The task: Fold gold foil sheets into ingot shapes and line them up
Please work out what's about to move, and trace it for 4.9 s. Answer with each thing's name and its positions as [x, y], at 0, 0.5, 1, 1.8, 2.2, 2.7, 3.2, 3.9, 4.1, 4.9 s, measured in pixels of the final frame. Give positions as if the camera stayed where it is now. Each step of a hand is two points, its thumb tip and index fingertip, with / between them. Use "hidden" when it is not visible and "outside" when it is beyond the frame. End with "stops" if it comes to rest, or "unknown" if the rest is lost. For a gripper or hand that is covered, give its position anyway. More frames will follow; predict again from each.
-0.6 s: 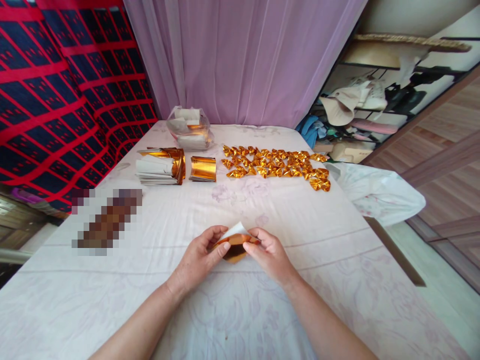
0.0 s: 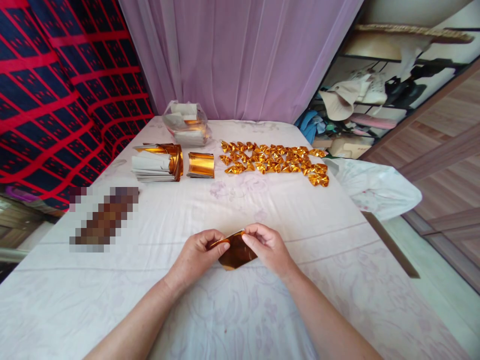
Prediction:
gold foil sheet: [237, 251] [233, 250] [232, 250] [230, 248] [230, 244] stops
left hand: [231, 245]/[225, 250] [224, 236]/[221, 242] [224, 237]/[220, 241] [217, 234]/[219, 234] [217, 231]/[221, 229] [218, 231]/[221, 232] [224, 247]/[221, 233] [222, 253]/[222, 232] stops
right hand: [243, 236]/[243, 239] [243, 238]/[245, 238] [245, 235]/[246, 241] [247, 234]/[245, 239] [247, 229]/[246, 235] [247, 230]/[243, 231] [242, 239]/[238, 239] [232, 251]/[237, 240] [227, 252]/[237, 238] [235, 256]/[237, 240]

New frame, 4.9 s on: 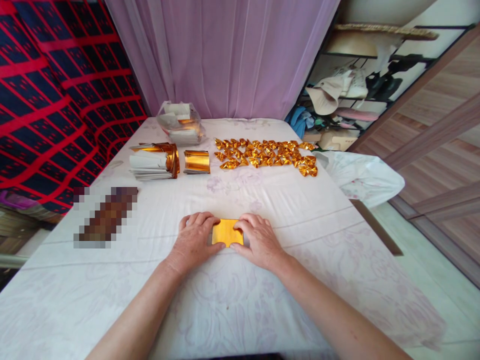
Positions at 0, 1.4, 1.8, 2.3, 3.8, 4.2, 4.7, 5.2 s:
gold foil sheet: [227, 232] [229, 227] [230, 227] [229, 227] [230, 224] stops
left hand: [221, 242]/[220, 223] [223, 237]/[227, 238] [223, 238]/[226, 242] [220, 239]/[226, 237] [224, 236]/[225, 236] [223, 233]/[223, 235] [219, 228]/[219, 232] [219, 228]/[216, 233]
right hand: [233, 245]/[234, 230] [240, 236]/[235, 237] [240, 239]/[238, 244] [236, 237]/[239, 239] [243, 236]/[239, 233] [245, 229]/[245, 234] stops

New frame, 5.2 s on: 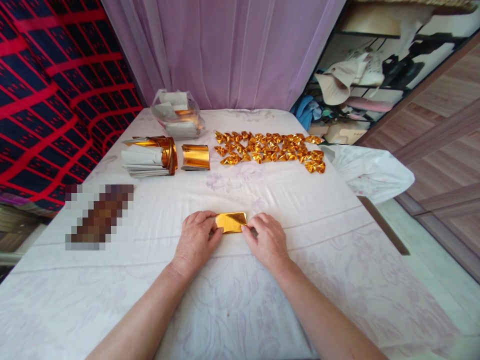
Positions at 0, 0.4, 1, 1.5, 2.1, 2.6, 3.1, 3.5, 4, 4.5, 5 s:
left hand: [219, 228]/[216, 234] [219, 229]/[216, 235] [218, 229]/[216, 235] [218, 228]/[216, 235] [217, 228]/[215, 230] [219, 226]/[224, 227] [217, 226]/[224, 227] [231, 228]/[225, 227] [219, 228]/[222, 226] [219, 227]/[221, 225] [237, 251]/[241, 236]
right hand: [246, 226]/[248, 232] [246, 226]/[249, 232] [246, 227]/[248, 232] [246, 227]/[248, 231] [245, 228]/[244, 228] [231, 226]/[242, 225] [244, 228]/[246, 227] [243, 229]/[243, 226] [244, 229]/[241, 225] [236, 247]/[238, 226] [239, 248]/[239, 226]

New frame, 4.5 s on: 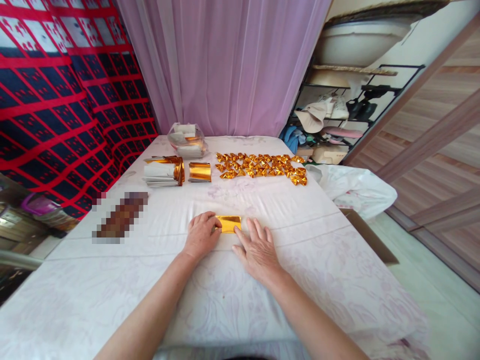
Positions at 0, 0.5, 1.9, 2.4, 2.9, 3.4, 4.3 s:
left hand: [218, 229]/[220, 228] [232, 247]/[236, 235] [215, 240]/[221, 234] [214, 237]/[221, 234] [213, 234]/[219, 233] [214, 239]/[215, 235] [217, 225]/[220, 214]
right hand: [232, 246]/[234, 228] [234, 247]/[235, 228] [241, 250]/[240, 233] [239, 226]/[239, 216] [241, 227]/[239, 225] [241, 227]/[238, 229] [246, 223]/[241, 211]

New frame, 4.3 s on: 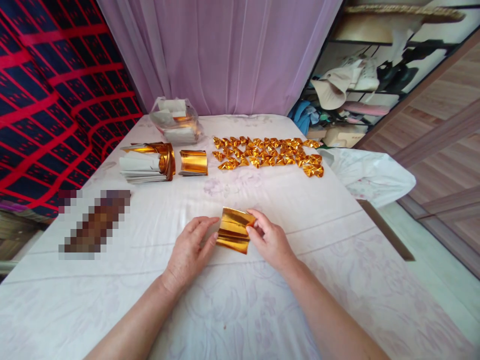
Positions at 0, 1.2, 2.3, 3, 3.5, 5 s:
gold foil sheet: [235, 230] [234, 227] [232, 218] stops
left hand: [215, 233]/[219, 218] [224, 247]/[228, 233] [228, 251]/[230, 228] [243, 265]/[236, 237] [242, 264]/[236, 236] [245, 262]/[238, 233]
right hand: [250, 227]/[245, 212] [245, 250]/[240, 242] [243, 226]/[245, 232] [242, 224]/[245, 229] stops

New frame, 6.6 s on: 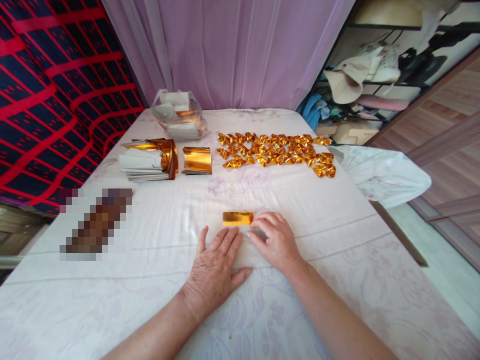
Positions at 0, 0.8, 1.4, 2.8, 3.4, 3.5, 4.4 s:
left hand: [251, 268]/[243, 237] [251, 268]/[244, 239] [250, 268]/[246, 241] [226, 271]/[228, 245] [225, 269]/[227, 247] [225, 268]/[227, 246] [221, 263]/[225, 245]
right hand: [250, 231]/[250, 230] [252, 236]/[250, 229] [253, 233]/[250, 229] [253, 234]/[250, 228] [253, 236]/[248, 223] [243, 248]/[239, 225] [241, 263]/[243, 232]

